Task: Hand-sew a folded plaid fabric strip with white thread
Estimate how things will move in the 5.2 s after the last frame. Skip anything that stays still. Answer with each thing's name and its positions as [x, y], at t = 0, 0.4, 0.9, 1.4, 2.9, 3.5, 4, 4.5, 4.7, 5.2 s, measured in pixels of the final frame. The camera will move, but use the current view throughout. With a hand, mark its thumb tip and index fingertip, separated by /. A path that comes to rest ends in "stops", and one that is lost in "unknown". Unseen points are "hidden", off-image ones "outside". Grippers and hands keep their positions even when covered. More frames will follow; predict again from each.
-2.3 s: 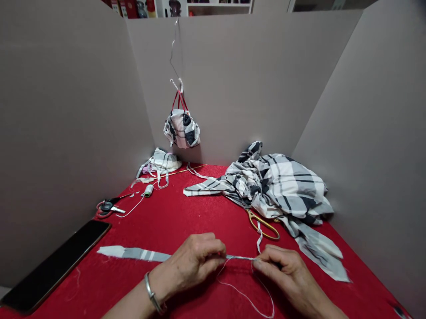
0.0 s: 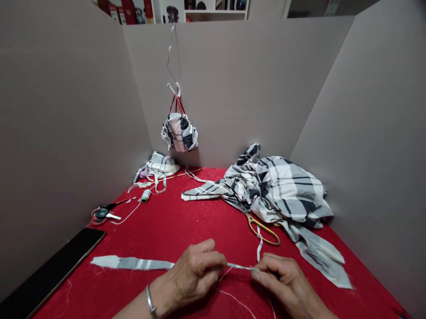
long plaid fabric strip: [226, 264] [224, 269] [223, 262] [223, 263] [220, 258] [218, 259] [219, 259] [222, 261] [223, 264] [224, 268]
left hand: [218, 267]/[225, 272] [227, 272]/[226, 273] [228, 271]/[226, 267] [220, 260]/[219, 265] [218, 260]/[222, 266] [219, 261]/[223, 270] [220, 261]/[224, 270] [217, 262]/[222, 269] [218, 264]/[224, 271] [227, 269]/[230, 276]
right hand: [254, 269]/[258, 286] [256, 273]/[265, 290] [255, 269]/[260, 288] [253, 269]/[259, 287] unknown

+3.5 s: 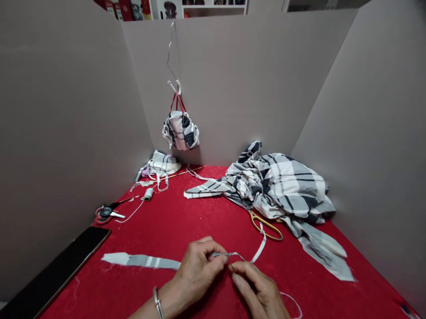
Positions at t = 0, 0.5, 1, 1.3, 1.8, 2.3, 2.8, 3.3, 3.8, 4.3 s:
long plaid fabric strip: [223, 254] [224, 254] [227, 256] [228, 259] [229, 263] [232, 260] [231, 265] [223, 255] [222, 254] [226, 262]
needle with white thread: [231, 266] [231, 265] [231, 266] [232, 271] [236, 270] [238, 268] [236, 277] [263, 268] [291, 259] [252, 275]
left hand: [224, 256]/[228, 265] [225, 256]/[229, 265] [222, 258]/[227, 264] [223, 259]/[229, 266] [232, 264]/[235, 271] [232, 265]/[235, 274] [229, 269]/[234, 278] [220, 254]/[224, 264] [221, 254]/[226, 262] [228, 263]/[231, 270]
right hand: [235, 275]/[228, 274] [235, 274]/[227, 273] [237, 275]/[227, 271] [239, 276]/[236, 246] [239, 277]/[234, 282] [242, 273]/[240, 251] [234, 239]/[242, 255] unknown

